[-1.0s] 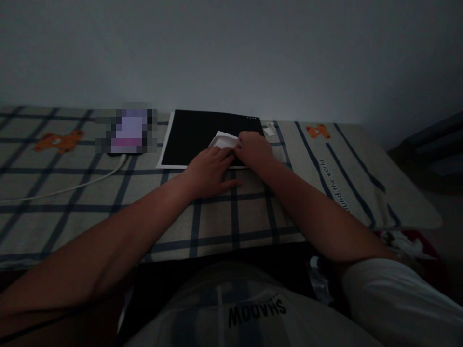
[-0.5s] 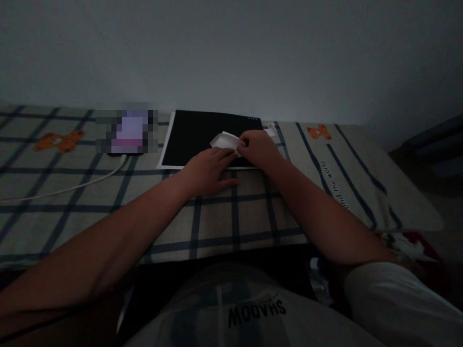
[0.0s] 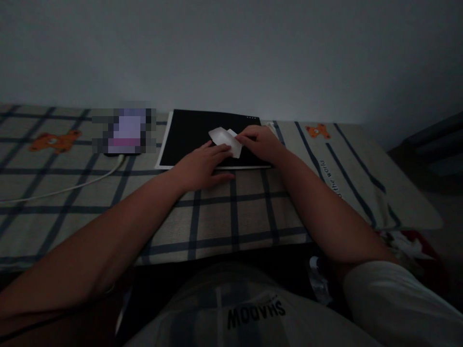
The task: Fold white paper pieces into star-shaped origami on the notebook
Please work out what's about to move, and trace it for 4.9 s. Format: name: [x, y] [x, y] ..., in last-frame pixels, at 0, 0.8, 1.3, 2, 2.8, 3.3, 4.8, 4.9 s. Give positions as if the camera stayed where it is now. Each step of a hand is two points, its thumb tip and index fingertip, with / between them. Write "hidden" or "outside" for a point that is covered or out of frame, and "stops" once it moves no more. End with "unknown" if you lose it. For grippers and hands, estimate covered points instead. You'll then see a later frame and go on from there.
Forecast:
folded white origami paper: [226, 142] [229, 146] [230, 148] [230, 148] [230, 148] [230, 149] [230, 152] [230, 152]
left hand: [232, 176]/[233, 157] [227, 172]/[229, 155] [226, 173]/[227, 151] [223, 173]/[226, 153] [222, 172]/[227, 157] [223, 173]/[228, 157] [222, 172]/[224, 159] [222, 172]/[224, 159]
right hand: [236, 138]/[234, 144] [232, 144]/[224, 136] [233, 150]/[225, 136] [232, 155]/[225, 139] [230, 152]/[224, 144] [229, 150]/[223, 143] [235, 145]/[228, 144] [235, 145]/[228, 143]

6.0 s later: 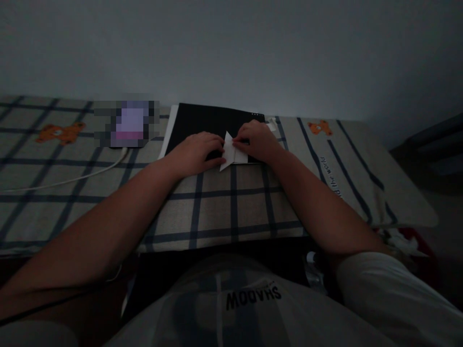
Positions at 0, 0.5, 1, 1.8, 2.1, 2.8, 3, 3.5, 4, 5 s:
folded white origami paper: [232, 151] [236, 152] [230, 152] [223, 154] [223, 153] [222, 115] [215, 114] [218, 112] stops
left hand: [225, 161]/[223, 156] [227, 162]/[230, 159] [217, 153]/[223, 155] [213, 149]/[216, 150] [213, 149]/[217, 150] [217, 129]/[213, 127] [224, 133]/[220, 135] [218, 131]/[213, 139] [220, 132]/[214, 141] [215, 130]/[211, 136]
right hand: [234, 142]/[232, 143] [236, 142]/[238, 144] [237, 141]/[232, 140] [231, 150]/[231, 148] [232, 149]/[231, 148] [231, 121]/[234, 125] [226, 121]/[230, 126] [223, 128]/[229, 130] [220, 133]/[226, 134] [219, 132]/[227, 135]

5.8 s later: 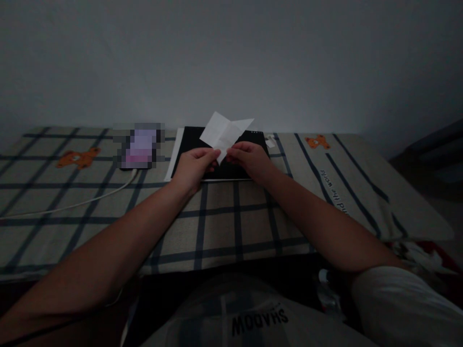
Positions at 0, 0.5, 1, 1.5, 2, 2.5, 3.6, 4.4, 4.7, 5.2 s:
folded white origami paper: [224, 133] [221, 134] [224, 133] [227, 131] [229, 131] [224, 156] [223, 164] [223, 166] stops
left hand: [222, 152]/[217, 157] [217, 149]/[211, 159] [229, 151]/[218, 162] [232, 156]/[225, 163] [232, 158]/[225, 164] [223, 149]/[213, 159] [214, 145]/[201, 145] [224, 157]/[219, 155] [223, 152]/[218, 156] [223, 156]/[216, 160]
right hand: [224, 151]/[229, 153] [222, 152]/[226, 154] [224, 146]/[230, 154] [228, 145]/[234, 154] [229, 143]/[236, 152] [224, 148]/[230, 155] [228, 159]/[232, 162] [227, 158]/[227, 160] [228, 158]/[227, 161] [224, 161]/[226, 164]

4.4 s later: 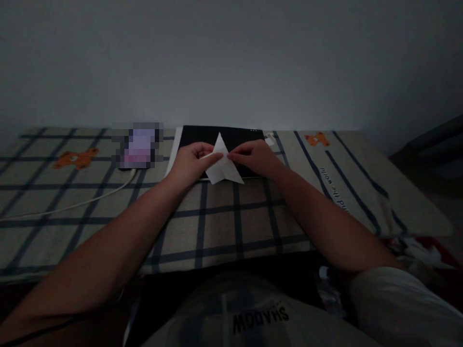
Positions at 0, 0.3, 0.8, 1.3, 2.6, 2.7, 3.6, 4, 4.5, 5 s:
folded white origami paper: [222, 165] [222, 165] [222, 168] [220, 170] [219, 172] [218, 174] [217, 178] [223, 169] stops
left hand: [223, 156]/[218, 154] [222, 151]/[217, 154] [222, 155]/[215, 159] [219, 153]/[215, 159] [224, 154]/[218, 160] [222, 150]/[216, 161] [215, 144]/[213, 154] [221, 156]/[217, 162] [223, 160]/[216, 164] [223, 165]/[219, 165]
right hand: [227, 156]/[227, 159] [227, 156]/[227, 159] [223, 159]/[225, 163] [223, 161]/[223, 165] [222, 164]/[222, 167] [221, 165]/[222, 168] [221, 169]/[222, 172] [226, 160]/[227, 163] stops

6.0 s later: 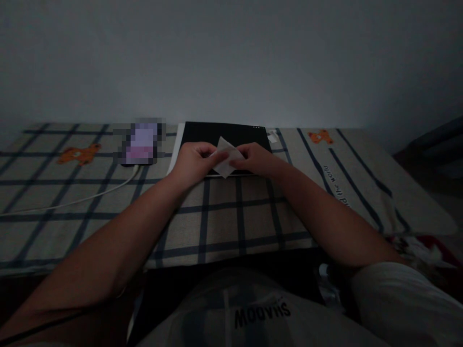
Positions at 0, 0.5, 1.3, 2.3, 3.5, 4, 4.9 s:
folded white origami paper: [225, 157] [221, 154] [226, 133] [228, 146] [222, 145] [225, 144] [220, 154]
left hand: [228, 153]/[218, 161] [223, 151]/[213, 157] [198, 118]/[209, 137] [217, 149]/[216, 136] [212, 141]/[206, 136] [212, 133]/[211, 137] [215, 148]/[213, 144]
right hand: [228, 165]/[226, 164] [228, 164]/[226, 160] [241, 143]/[240, 144] [236, 138]/[236, 139] [239, 141]/[245, 144] [235, 140]/[244, 145] [230, 159]/[226, 146]

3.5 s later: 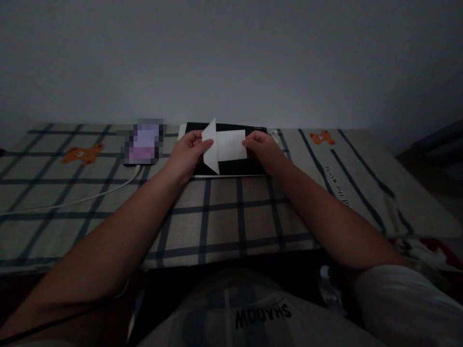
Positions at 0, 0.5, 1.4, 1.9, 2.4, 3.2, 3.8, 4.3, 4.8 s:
folded white origami paper: [223, 146] [226, 145] [221, 154] [221, 159] [222, 160] [227, 166] [233, 168] [232, 168] [229, 171]
left hand: [214, 141]/[207, 137] [214, 134]/[212, 138] [216, 148]/[214, 145] [217, 150]/[217, 148] [218, 154]/[218, 142] [223, 155]/[222, 154] [229, 157]/[229, 157] [229, 161]/[229, 158] [228, 160]/[225, 160]
right hand: [240, 142]/[246, 145] [236, 141]/[245, 146] [231, 160]/[227, 146] [233, 167]/[227, 155] [236, 160]/[232, 159] [234, 157]/[228, 158] [231, 153]/[230, 155] [231, 152]/[231, 154] [228, 155]/[229, 150]

